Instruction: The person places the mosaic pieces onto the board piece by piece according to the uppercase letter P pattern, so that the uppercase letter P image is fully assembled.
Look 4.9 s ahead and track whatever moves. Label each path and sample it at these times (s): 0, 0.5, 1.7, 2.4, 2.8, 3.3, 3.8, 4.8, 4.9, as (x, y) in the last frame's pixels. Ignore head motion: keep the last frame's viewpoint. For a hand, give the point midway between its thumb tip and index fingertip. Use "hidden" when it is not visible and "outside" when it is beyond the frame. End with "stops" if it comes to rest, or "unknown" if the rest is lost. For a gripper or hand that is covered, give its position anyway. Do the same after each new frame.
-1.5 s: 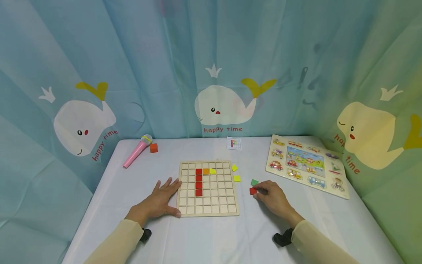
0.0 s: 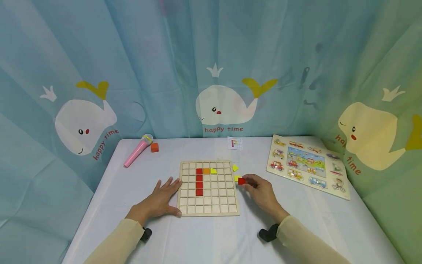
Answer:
red square tile: (242, 181) (229, 181) (209, 186) (202, 195) (200, 199) stops
right hand: (251, 182) (238, 182) (218, 188) (211, 197) stops

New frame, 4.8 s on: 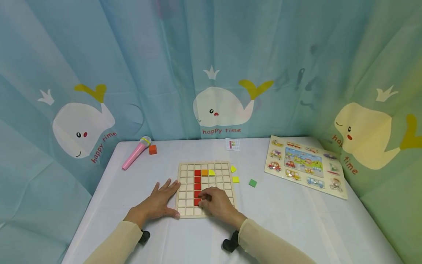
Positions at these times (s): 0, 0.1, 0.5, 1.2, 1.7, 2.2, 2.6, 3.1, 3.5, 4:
right hand: (207, 201) (207, 200) (211, 193) (235, 180) (258, 178) (261, 183) (262, 183) (262, 181) (262, 180) (258, 179)

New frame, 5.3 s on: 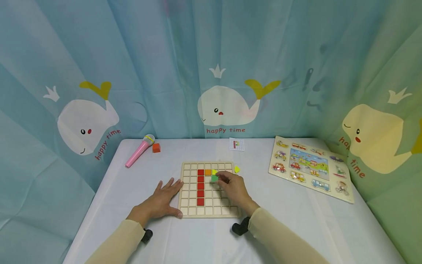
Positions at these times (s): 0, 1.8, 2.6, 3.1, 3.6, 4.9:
green square tile: (215, 178) (208, 186) stops
right hand: (224, 179) (217, 186) (217, 186) (218, 184) (223, 178) (244, 168)

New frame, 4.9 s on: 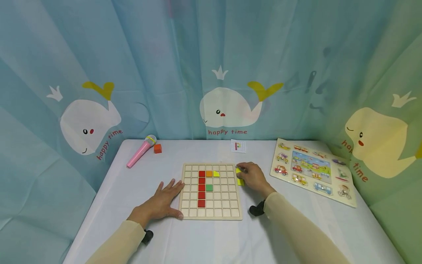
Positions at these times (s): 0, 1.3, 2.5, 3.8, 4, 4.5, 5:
yellow quarter-circle tile: (239, 171) (248, 172) (250, 171) (238, 173) (232, 173) (220, 180) (217, 186)
right hand: (246, 170) (255, 173) (258, 172) (246, 172) (240, 173) (229, 180) (226, 186)

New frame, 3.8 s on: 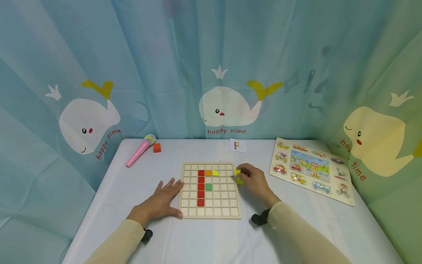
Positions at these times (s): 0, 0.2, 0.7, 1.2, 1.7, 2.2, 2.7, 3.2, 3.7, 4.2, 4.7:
yellow quarter-circle tile: (237, 172) (232, 172) (219, 179) (217, 185) stops
right hand: (246, 171) (240, 172) (228, 179) (225, 185) (225, 185) (224, 187) (224, 187) (224, 185) (234, 176) (250, 177) (250, 181)

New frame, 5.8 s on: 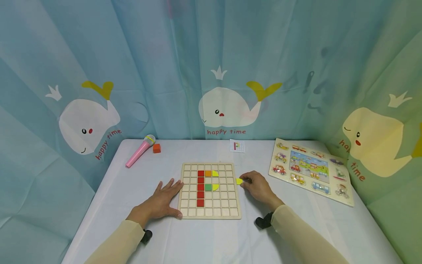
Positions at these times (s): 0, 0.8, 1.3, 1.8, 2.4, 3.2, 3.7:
yellow square tile: (240, 181) (240, 180) (241, 177) (238, 175) (227, 172) (217, 177) (216, 179)
right hand: (250, 182) (250, 180) (252, 178) (249, 175) (236, 172) (226, 178) (225, 180)

